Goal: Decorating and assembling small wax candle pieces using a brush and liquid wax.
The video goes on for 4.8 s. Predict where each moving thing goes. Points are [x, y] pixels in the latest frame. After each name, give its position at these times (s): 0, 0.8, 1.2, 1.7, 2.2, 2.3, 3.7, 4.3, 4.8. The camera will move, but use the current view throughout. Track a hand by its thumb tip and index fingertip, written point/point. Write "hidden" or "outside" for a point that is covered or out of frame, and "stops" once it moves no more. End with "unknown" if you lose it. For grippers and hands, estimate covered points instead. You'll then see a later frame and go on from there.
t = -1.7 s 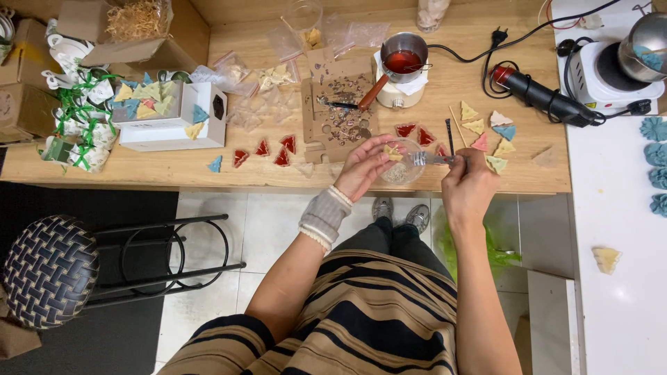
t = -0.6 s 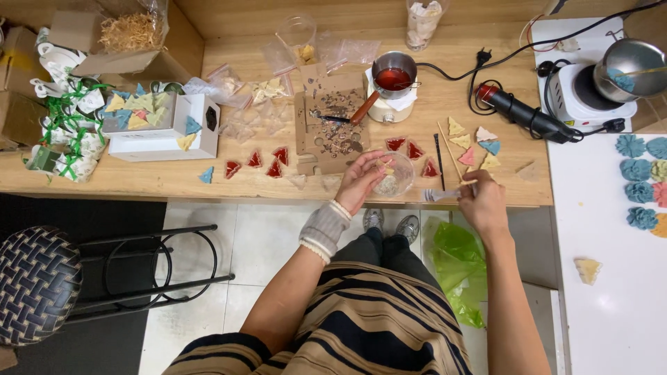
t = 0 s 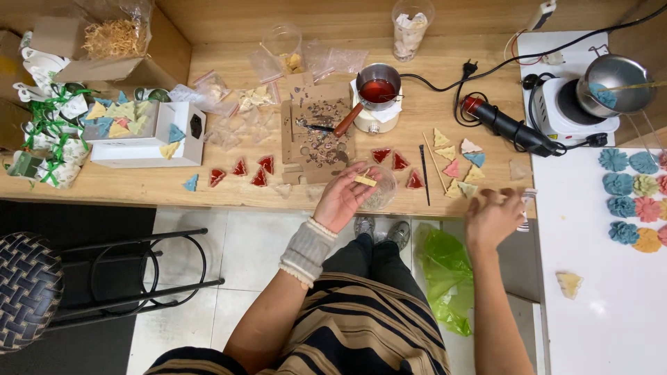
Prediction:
yellow tree-shaped wax piece: [366, 181] [364, 181] [380, 186] [380, 190] [376, 184] stops
thin black brush: [425, 174] [457, 179] [444, 180] [426, 196] [428, 202] [427, 200] [409, 205] [399, 203] [408, 193]
left hand: [353, 174]/[364, 163] [353, 180]/[363, 165] [382, 203]/[386, 174] [382, 208]/[384, 181] [380, 202]/[385, 173] [378, 202]/[384, 173] [372, 197]/[390, 166] [372, 196]/[390, 155] [367, 195]/[393, 156]
right hand: [475, 200]/[484, 194] [470, 176]/[472, 174] [448, 176]/[448, 175] [435, 191]/[431, 188] [440, 195]/[433, 191] [440, 195]/[434, 191] [422, 201]/[417, 194] [406, 198]/[403, 191] [413, 188]/[412, 181]

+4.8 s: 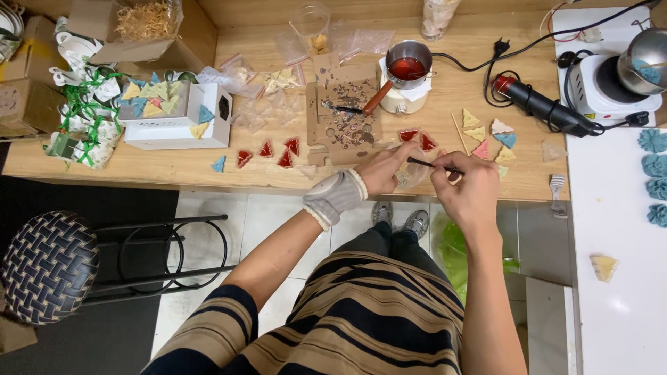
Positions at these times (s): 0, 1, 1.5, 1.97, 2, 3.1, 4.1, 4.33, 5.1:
yellow tree-shaped wax piece: [397, 167] [397, 167] [394, 162] [391, 152] [391, 151] [395, 151] [396, 156] stops
thin black brush: [436, 166] [432, 167] [455, 163] [446, 175] [449, 177] [452, 175] [447, 170] stops
left hand: [388, 178]/[416, 139] [393, 176]/[406, 157] [401, 172]/[405, 155] [390, 165]/[402, 144] [390, 164]/[401, 143] [394, 161]/[402, 144] [392, 171]/[405, 149] [393, 173]/[407, 146] [391, 173]/[412, 149]
right hand: [437, 168]/[436, 162] [440, 170]/[437, 165] [464, 169]/[458, 165] [456, 180]/[450, 175] [458, 180]/[452, 175] [458, 178]/[454, 173] [460, 173]/[457, 169] [458, 170]/[452, 164] [456, 175]/[455, 169]

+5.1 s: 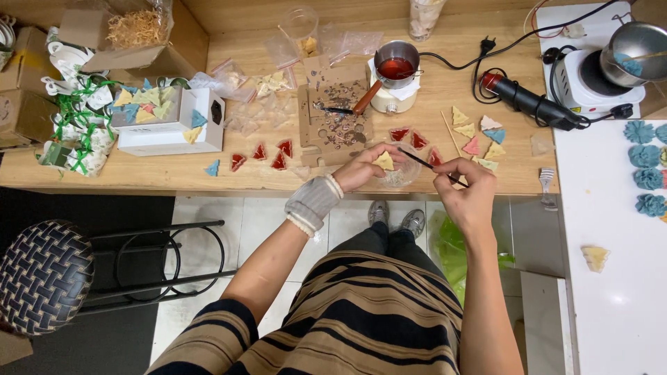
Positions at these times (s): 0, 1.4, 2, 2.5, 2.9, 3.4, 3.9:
yellow tree-shaped wax piece: [384, 161] [385, 162] [383, 163] [384, 155] [388, 148] [387, 145] [385, 142]
thin black brush: [432, 168] [438, 174] [433, 178] [437, 179] [425, 175] [423, 178] [436, 182]
left hand: [382, 176]/[402, 152] [383, 178]/[407, 151] [378, 176]/[402, 142] [381, 168]/[400, 131] [384, 160]/[401, 129] [385, 155]/[399, 124] [385, 153]/[398, 121]
right hand: [445, 176]/[443, 170] [451, 177]/[448, 175] [445, 182]/[443, 180] [445, 180]/[441, 179] [439, 178]/[436, 178] [436, 183]/[433, 180] [442, 183]/[440, 182]

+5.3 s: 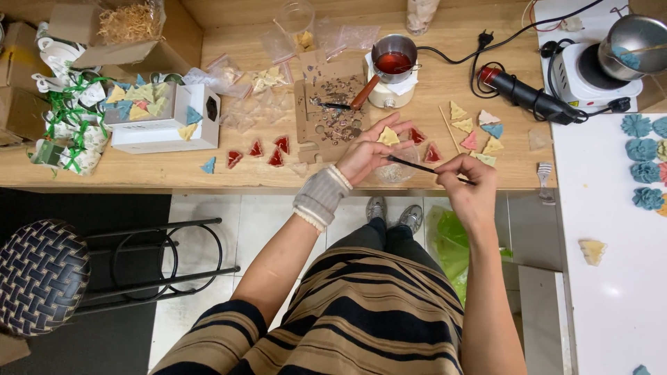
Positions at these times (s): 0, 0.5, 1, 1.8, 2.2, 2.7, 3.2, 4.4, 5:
yellow tree-shaped wax piece: [388, 136] [386, 147] [384, 150] [382, 149] [385, 156] [385, 157] [392, 150] [391, 143] [393, 154]
thin black brush: [429, 171] [449, 172] [440, 166] [446, 166] [440, 170] [455, 165] [443, 173] [448, 173] [445, 166]
left hand: [387, 151]/[398, 112] [385, 160]/[400, 121] [383, 164]/[399, 125] [380, 163]/[399, 125] [379, 170]/[402, 130] [380, 172]/[407, 135] [398, 165]/[407, 148] [396, 154]/[403, 136] [395, 169]/[417, 127]
right hand: [448, 173]/[444, 171] [460, 172]/[457, 174] [454, 173]/[449, 170] [459, 172]/[454, 170] [459, 174]/[455, 172] [466, 170]/[462, 168] [456, 179]/[454, 177] [464, 182]/[461, 179] [465, 174]/[461, 172]

